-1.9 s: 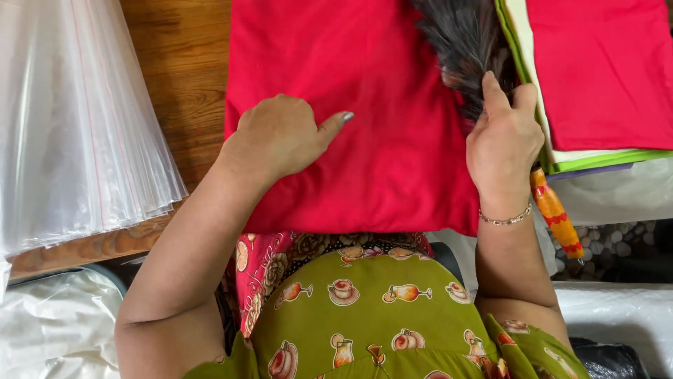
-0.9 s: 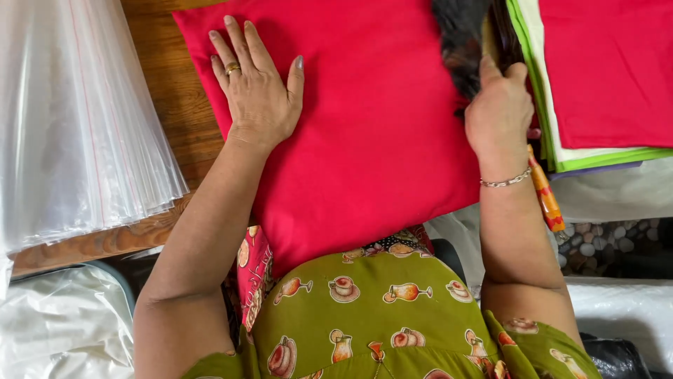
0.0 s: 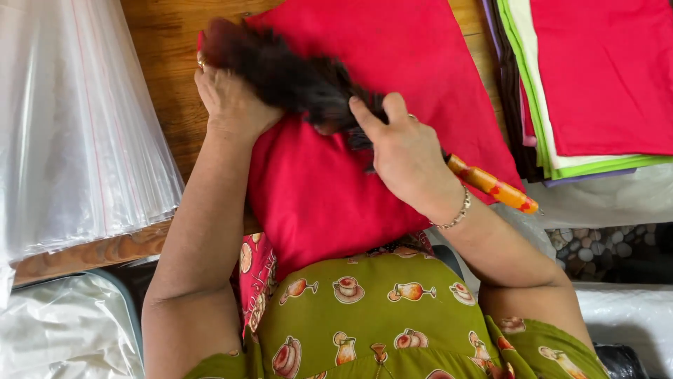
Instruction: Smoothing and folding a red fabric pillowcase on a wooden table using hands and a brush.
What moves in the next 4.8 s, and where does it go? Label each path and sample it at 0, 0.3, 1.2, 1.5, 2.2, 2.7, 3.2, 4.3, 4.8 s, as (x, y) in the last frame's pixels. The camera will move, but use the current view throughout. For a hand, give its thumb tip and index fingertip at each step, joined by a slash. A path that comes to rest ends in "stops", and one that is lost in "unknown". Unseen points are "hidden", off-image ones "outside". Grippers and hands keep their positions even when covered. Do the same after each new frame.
red cushion in pillowcase: (363, 132) (343, 113) (345, 110) (352, 114) (353, 113) (364, 98) (331, 95) (336, 112) (350, 111)
feather duster with orange handle: (363, 118) (472, 73) (469, 86) (395, 89) (453, 91) (445, 96) (472, 60) (401, 80) (390, 90)
left hand: (298, 86)/(238, 31) (287, 64)/(213, 29) (314, 95)/(269, 46) (315, 96)/(280, 56) (313, 89)/(272, 38) (330, 165)/(331, 114) (344, 159)/(328, 106) (301, 157)/(325, 147) (334, 163)/(323, 96)
right hand: (394, 127)/(367, 91) (476, 81)/(471, 39) (483, 99)/(472, 69) (427, 97)/(400, 66) (461, 111)/(455, 73) (463, 103)/(442, 83) (482, 64)/(466, 35) (427, 76)/(406, 58) (410, 77)/(404, 70)

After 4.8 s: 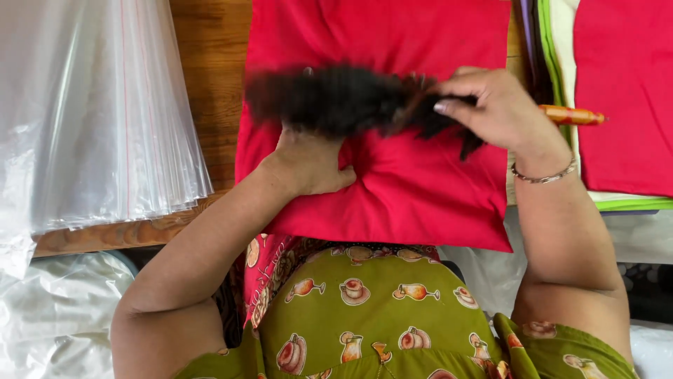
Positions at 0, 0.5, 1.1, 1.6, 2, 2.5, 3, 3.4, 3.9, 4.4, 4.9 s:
red cushion in pillowcase: (379, 121) (374, 118) (373, 114) (374, 112) (371, 113) (369, 107) (367, 106) (367, 108) (366, 111) (365, 106) (365, 106)
feather duster with orange handle: (421, 105) (393, 103) (424, 40) (499, 80) (442, 126) (433, 146) (444, 147) (485, 118) (456, 134) (487, 119) (506, 99)
left hand: (357, 171)/(354, 104) (352, 170)/(353, 116) (360, 171)/(359, 103) (364, 165)/(356, 94) (355, 161)/(343, 104) (356, 153)/(329, 106) (351, 150)/(319, 109) (357, 136)/(316, 81) (346, 139)/(314, 97) (323, 110)/(289, 79) (321, 100)/(284, 44)
right hand: (442, 95)/(437, 87) (407, 96)/(398, 83) (425, 43)/(414, 28) (506, 95)/(505, 71) (459, 133)/(448, 109) (458, 154)/(445, 126) (471, 156)/(457, 124) (503, 139)/(489, 101) (487, 138)/(467, 109) (510, 128)/(497, 102) (522, 104)/(513, 78)

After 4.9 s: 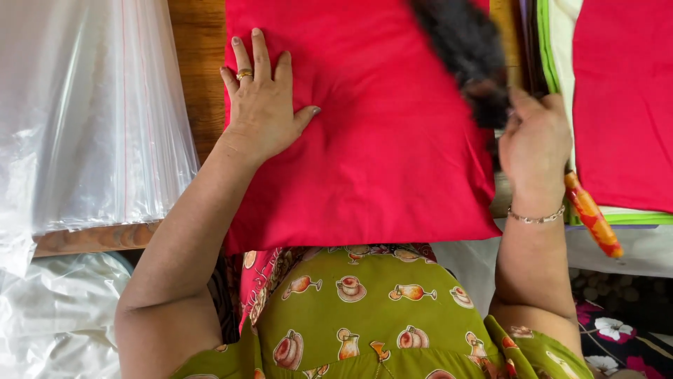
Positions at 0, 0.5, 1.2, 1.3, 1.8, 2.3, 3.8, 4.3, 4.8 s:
red cushion in pillowcase: (360, 116) (355, 117) (368, 134) (370, 125) (384, 70) (377, 73) (378, 116) (363, 114) (372, 110)
feather duster with orange handle: (500, 111) (488, 107) (493, 110) (498, 106) (568, 67) (550, 75) (399, 115) (394, 114) (419, 96)
left hand: (316, 110)/(281, 56) (308, 101)/(242, 38) (295, 109)/(263, 89) (287, 101)/(267, 84) (260, 44)/outside (265, 144)/(274, 146) (287, 104)/(259, 54) (338, 123)/(322, 74) (353, 142)/(346, 86)
right hand: (515, 117)/(506, 90) (466, 118)/(472, 111) (478, 121)/(479, 111) (482, 119)/(484, 111) (539, 61)/(557, 55) (532, 90)/(533, 81) (417, 128)/(400, 91) (424, 119)/(398, 88) (430, 102)/(417, 61)

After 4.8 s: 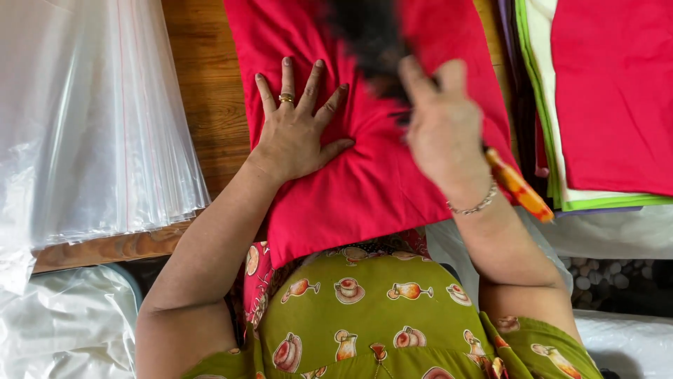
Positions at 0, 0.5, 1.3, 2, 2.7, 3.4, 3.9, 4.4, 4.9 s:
red cushion in pillowcase: (370, 111) (371, 112) (365, 109) (359, 87) (363, 102) (365, 107) (368, 106) (362, 105) (369, 116)
feather duster with orange handle: (415, 95) (493, 106) (420, 151) (518, 149) (398, 128) (408, 124) (393, 158) (366, 153) (389, 115)
left hand: (353, 143)/(343, 88) (356, 135)/(334, 79) (342, 125)/(315, 81) (333, 118)/(305, 53) (327, 131)/(310, 66) (329, 130)/(302, 78) (361, 177)/(335, 156) (349, 177)/(330, 131) (318, 124)/(300, 88)
right hand: (426, 100)/(412, 61) (492, 112)/(489, 71) (437, 167)/(424, 131) (519, 166)/(519, 130) (437, 150)/(412, 107) (435, 136)/(419, 101) (440, 157)/(406, 134) (398, 144)/(366, 128) (413, 121)/(394, 84)

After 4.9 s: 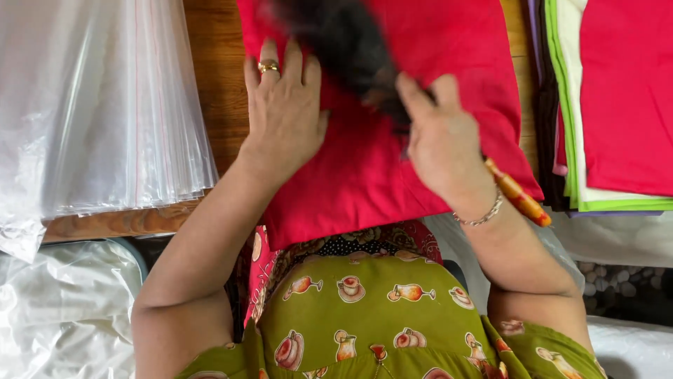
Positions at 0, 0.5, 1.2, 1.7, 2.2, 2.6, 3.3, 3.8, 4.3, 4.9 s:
red cushion in pillowcase: (384, 105) (378, 98) (388, 128) (385, 123) (380, 119) (381, 122) (399, 114) (391, 115) (373, 123) (381, 121)
feather duster with orange handle: (405, 105) (479, 114) (528, 130) (521, 94) (506, 76) (414, 115) (509, 117) (528, 99) (499, 117) (527, 103)
left hand: (331, 111)/(315, 73) (357, 117)/(305, 66) (393, 181)/(357, 123) (381, 117)/(350, 63) (350, 87)/(322, 51) (343, 84)/(304, 62) (353, 146)/(327, 138) (372, 130)/(326, 79) (370, 95)/(333, 39) (375, 108)/(336, 51)
right hand: (429, 113)/(412, 73) (492, 134)/(480, 88) (534, 135)/(535, 94) (524, 103)/(519, 64) (508, 83)/(501, 46) (440, 133)/(423, 86) (505, 125)/(504, 80) (531, 108)/(535, 66) (499, 133)/(502, 89) (532, 106)/(536, 64)

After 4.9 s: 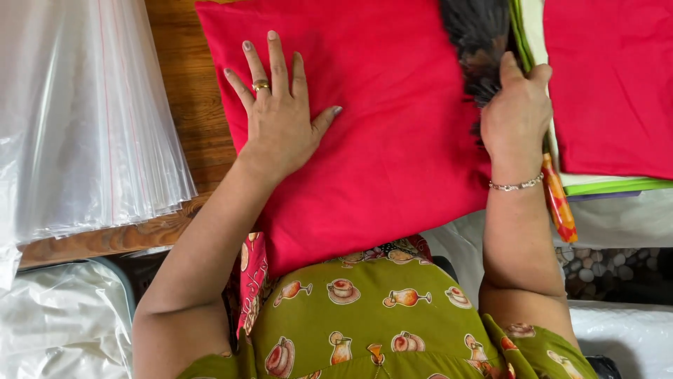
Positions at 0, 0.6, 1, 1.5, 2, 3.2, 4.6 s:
red cushion in pillowcase: (352, 121) (335, 95) (340, 93) (345, 89) (340, 87) (345, 88) (345, 91)
feather duster with orange handle: (496, 93) (472, 102) (432, 122) (406, 110) (341, 119) (350, 134) (355, 134)
left hand: (345, 109)/(301, 54) (349, 125)/(290, 37) (353, 136)/(291, 43) (346, 132)/(323, 79) (338, 142)/(330, 81) (347, 141)/(328, 77) (336, 136)/(281, 45)
right hand: (501, 95)/(501, 53) (473, 111)/(472, 67) (441, 137)/(434, 97) (425, 123)/(413, 89) (372, 132)/(348, 97) (383, 155)/(364, 117) (376, 166)/(375, 120)

